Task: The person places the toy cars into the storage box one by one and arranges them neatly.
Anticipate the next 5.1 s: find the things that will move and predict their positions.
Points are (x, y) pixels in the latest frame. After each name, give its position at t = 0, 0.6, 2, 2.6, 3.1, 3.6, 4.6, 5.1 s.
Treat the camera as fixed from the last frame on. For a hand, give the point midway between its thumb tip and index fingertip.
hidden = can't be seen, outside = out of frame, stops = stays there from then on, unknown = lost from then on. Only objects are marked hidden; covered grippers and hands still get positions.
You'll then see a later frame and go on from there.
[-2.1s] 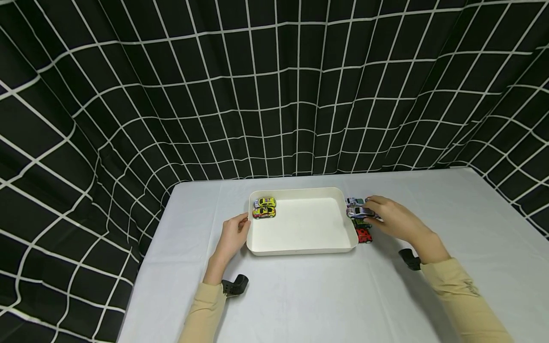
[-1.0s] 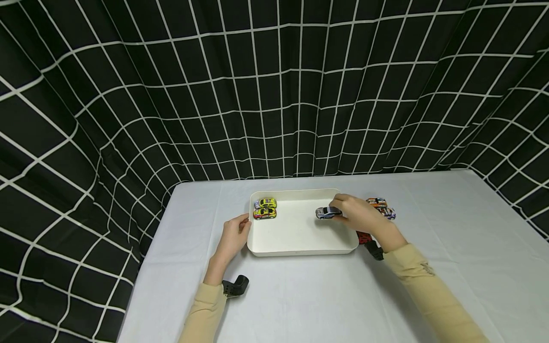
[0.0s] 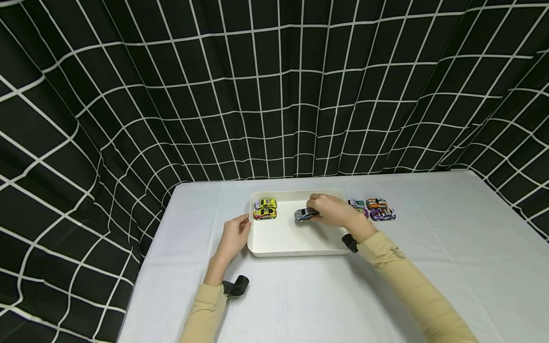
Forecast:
silver and lavender toy car: (306, 214) (294, 217) (270, 222) (266, 223) stops
right hand: (316, 216) (304, 219) (280, 225) (275, 226) (274, 227) (271, 225) (307, 209) (335, 206)

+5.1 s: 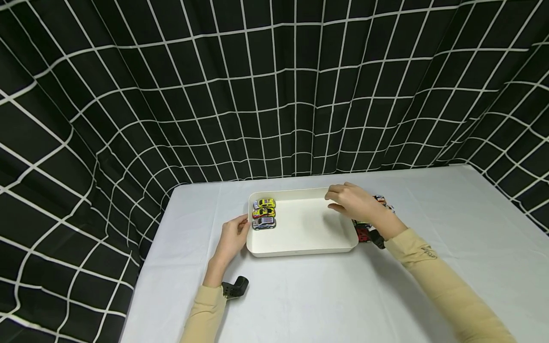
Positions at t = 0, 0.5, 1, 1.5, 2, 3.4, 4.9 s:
purple and white toy car: (390, 209) (390, 209) (390, 209) (382, 211) (382, 211) (382, 212) (370, 204)
right hand: (334, 205) (360, 206) (382, 210) (390, 210) (393, 211) (396, 213) (383, 208)

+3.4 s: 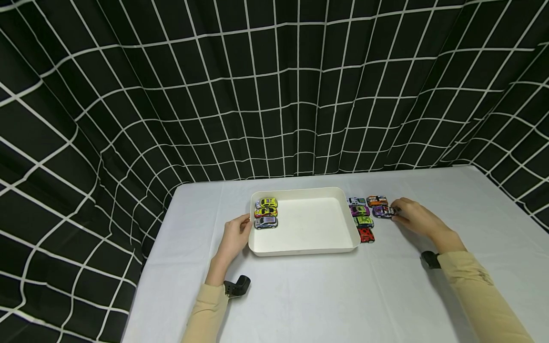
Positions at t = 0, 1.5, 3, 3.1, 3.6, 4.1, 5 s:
purple and white toy car: (384, 212) (372, 204) (333, 207) (330, 207) (318, 210) (303, 217) (286, 228)
right hand: (398, 214) (385, 208) (344, 209) (342, 210) (330, 213) (316, 218) (300, 229)

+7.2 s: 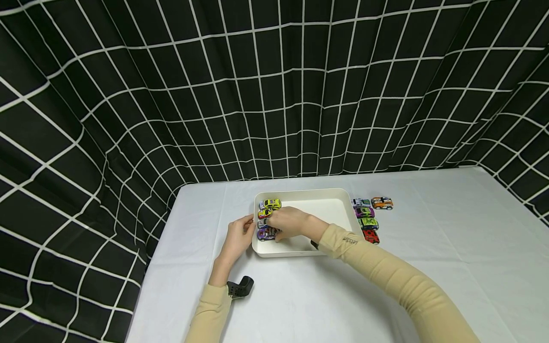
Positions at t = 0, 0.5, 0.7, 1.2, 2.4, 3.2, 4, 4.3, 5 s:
right hand: (280, 237) (281, 236) (281, 231) (321, 211) (388, 200) (390, 201) stops

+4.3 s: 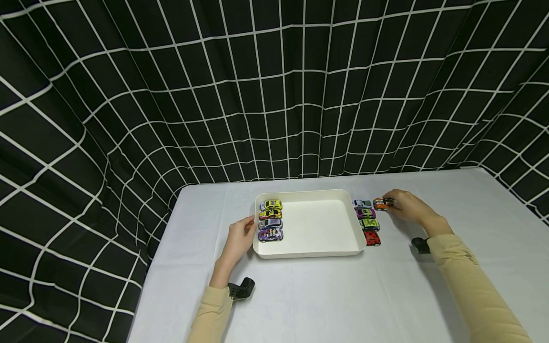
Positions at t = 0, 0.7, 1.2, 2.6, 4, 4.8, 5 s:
orange and white toy car: (384, 204) (385, 203) (383, 201) (348, 208) (298, 233) (285, 243) (282, 244)
right hand: (391, 204) (394, 204) (391, 202) (355, 211) (303, 234) (290, 244) (287, 245)

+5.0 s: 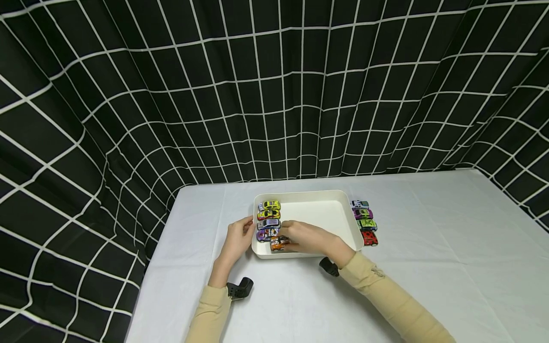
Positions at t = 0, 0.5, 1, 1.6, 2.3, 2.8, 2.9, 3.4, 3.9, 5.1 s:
orange and white toy car: (280, 244) (276, 246) (273, 247) (271, 247) stops
right hand: (285, 245) (282, 247) (277, 248) (277, 250) (274, 251) (274, 248) (277, 245) (306, 231) (344, 227) (370, 240)

